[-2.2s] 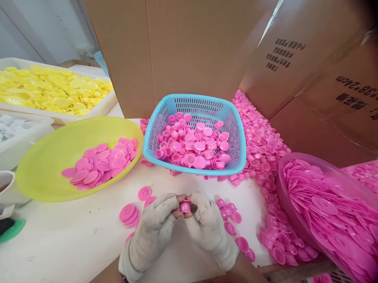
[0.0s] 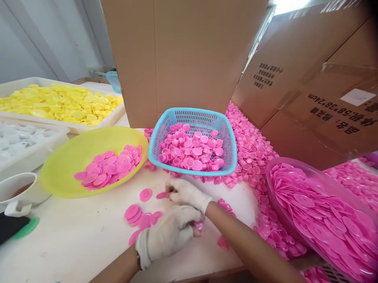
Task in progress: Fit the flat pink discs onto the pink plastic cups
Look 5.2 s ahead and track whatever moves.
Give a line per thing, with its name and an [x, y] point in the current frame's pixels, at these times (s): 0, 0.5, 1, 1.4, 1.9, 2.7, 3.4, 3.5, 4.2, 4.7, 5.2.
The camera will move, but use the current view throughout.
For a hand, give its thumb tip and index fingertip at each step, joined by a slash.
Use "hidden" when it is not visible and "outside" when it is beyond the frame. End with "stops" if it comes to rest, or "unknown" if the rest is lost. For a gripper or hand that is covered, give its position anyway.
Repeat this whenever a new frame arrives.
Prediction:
pink plastic cup: [198, 226] [191, 193] [192, 190] [191, 190] [190, 189] [191, 187] [196, 192] [196, 193] [195, 194] [196, 198] [189, 203]
flat pink disc: [162, 195] [192, 190] [191, 189] [189, 191] [189, 188] [190, 186] [195, 190] [194, 191] [194, 190] [194, 194] [188, 197]
left hand: [195, 230]/[204, 231] [188, 197]/[184, 187] [184, 196]/[188, 186] [185, 197]/[188, 188] [180, 195]/[183, 196] [181, 196]/[185, 196] [185, 199]/[192, 195] [185, 200]/[191, 197] [188, 203]/[187, 194] [187, 204]/[191, 199] [191, 207]/[190, 204]
right hand: [172, 194]/[169, 195] [200, 195]/[196, 194] [198, 198]/[193, 197] [196, 199]/[192, 199] [195, 198]/[192, 198] [193, 207]/[190, 195] [192, 201]/[189, 199] [192, 202]/[190, 200] [193, 202]/[189, 200] [195, 201]/[190, 200] [189, 206]/[185, 203]

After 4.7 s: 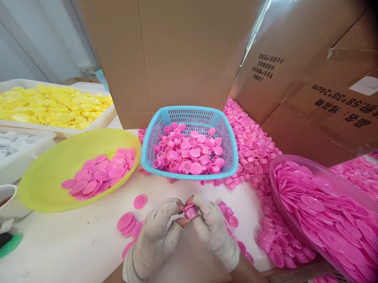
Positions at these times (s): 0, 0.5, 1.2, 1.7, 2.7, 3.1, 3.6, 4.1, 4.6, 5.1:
pink plastic cup: [190, 213] [182, 220] [211, 134] hidden hidden hidden hidden hidden hidden hidden
flat pink disc: [188, 207] [179, 214] [214, 130] hidden hidden hidden hidden hidden hidden hidden
pink plastic cup: hidden hidden hidden hidden [181, 205] [183, 207] [188, 207] [183, 204] [190, 214] [190, 216]
flat pink disc: [141, 201] [141, 201] [141, 201] [138, 204] [186, 200] [184, 201] [189, 202] [180, 207] [189, 222] [190, 223]
left hand: [182, 214]/[186, 209] [186, 220]/[185, 216] [209, 226]/[216, 216] unknown
right hand: [191, 210]/[186, 209] [185, 216]/[181, 213] [218, 165]/[217, 146] [144, 205]/[137, 203] [193, 208]/[186, 210] [185, 219]/[184, 208] [193, 212]/[187, 205] [192, 214]/[181, 204] [192, 224]/[187, 220] [193, 223]/[186, 217]

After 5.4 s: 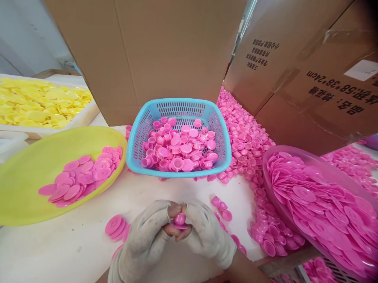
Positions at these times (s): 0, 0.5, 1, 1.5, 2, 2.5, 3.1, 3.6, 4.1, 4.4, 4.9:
pink plastic cup: [180, 219] [179, 210] hidden hidden hidden hidden hidden hidden hidden hidden hidden
pink plastic cup: hidden hidden hidden [197, 211] [175, 208] [175, 205] [175, 206] [175, 217] [174, 218] [173, 224] [174, 213]
flat pink disc: hidden hidden [146, 230] [179, 209] [172, 209] [172, 207] [172, 210] [175, 224] [172, 225] [173, 231] [170, 212]
left hand: [173, 226]/[181, 213] [170, 214]/[177, 205] [142, 229]/[146, 232] [176, 211]/[179, 212] [171, 213]/[176, 211] [170, 211]/[177, 204] [171, 210]/[177, 211] [168, 221]/[172, 220] [170, 226]/[175, 210] [170, 227]/[177, 219] [173, 217]/[174, 201]
right hand: [181, 228]/[176, 216] [182, 221]/[176, 215] [211, 192]/[205, 185] [206, 216]/[201, 220] [188, 214]/[175, 210] [186, 213]/[172, 211] [182, 217]/[172, 211] [180, 227]/[175, 218] [182, 227]/[172, 219] [185, 224]/[174, 224] [189, 221]/[178, 207]

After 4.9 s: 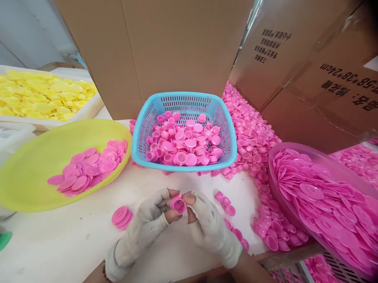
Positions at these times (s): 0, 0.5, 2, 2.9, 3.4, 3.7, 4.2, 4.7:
pink plastic cup: [179, 205] [176, 202] [194, 172] hidden hidden hidden hidden hidden
flat pink disc: [175, 204] [171, 203] [189, 169] hidden hidden hidden hidden hidden
pink plastic cup: hidden hidden hidden [190, 203] [173, 208] [173, 213] stops
flat pink disc: [120, 215] [120, 215] hidden [168, 214] [169, 213] [172, 221] stops
left hand: [178, 209]/[178, 194] [175, 210]/[177, 198] [152, 196]/[154, 193] [168, 213]/[168, 207] [166, 210]/[168, 199] [165, 215]/[173, 204] [162, 220]/[171, 209] [162, 221]/[173, 210]
right hand: [193, 213]/[183, 200] [184, 214]/[174, 205] [205, 177]/[197, 162] [199, 204]/[192, 206] [179, 213]/[178, 211] [178, 225]/[176, 213] [186, 222]/[175, 212] [182, 219]/[173, 206]

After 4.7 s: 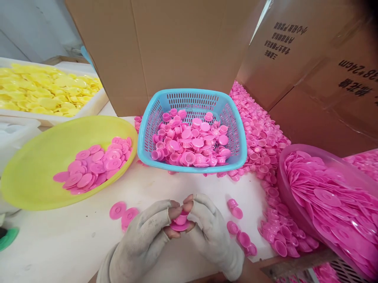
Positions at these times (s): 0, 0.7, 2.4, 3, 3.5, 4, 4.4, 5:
pink plastic cup: [232, 204] [232, 204] [230, 202] [212, 219] [204, 220] [187, 208] [188, 204] [181, 201]
flat pink disc: [118, 210] [118, 210] hidden [182, 199] [181, 202] [180, 207] [186, 198] [180, 208]
right hand: [191, 222]/[183, 209] [185, 234]/[180, 224] [234, 201]/[231, 202] [221, 201]/[213, 203] [211, 218]/[203, 221] [189, 207]/[185, 201] [189, 206]/[189, 200] [186, 217]/[180, 199]

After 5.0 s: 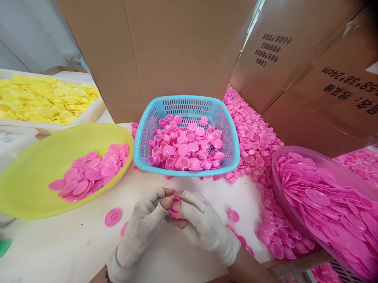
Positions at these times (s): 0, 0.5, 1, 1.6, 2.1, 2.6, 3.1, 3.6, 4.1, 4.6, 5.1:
pink plastic cup: [175, 205] [181, 214] [177, 217] hidden hidden hidden hidden hidden hidden hidden hidden
flat pink disc: [174, 213] [181, 221] [178, 224] hidden hidden hidden hidden hidden hidden hidden hidden
pink plastic cup: [233, 215] [233, 215] [233, 215] [233, 215] [207, 216] [185, 203] [184, 212] [174, 200] [181, 210] [180, 204] hidden
flat pink disc: [125, 229] [125, 229] [125, 229] [127, 233] [153, 216] [182, 199] [183, 206] [174, 206] [178, 217] [178, 210] hidden
left hand: [172, 199]/[174, 193] [175, 220]/[182, 208] [176, 222]/[180, 213] [123, 236]/[130, 231] unknown
right hand: [181, 221]/[173, 204] [185, 223]/[180, 221] [182, 225]/[175, 220] [236, 202]/[229, 199] [216, 216]/[209, 219] [192, 206]/[188, 200] [187, 212]/[182, 208] [181, 218]/[178, 194] [182, 226]/[181, 223] [181, 217]/[180, 215] [234, 215]/[227, 209]

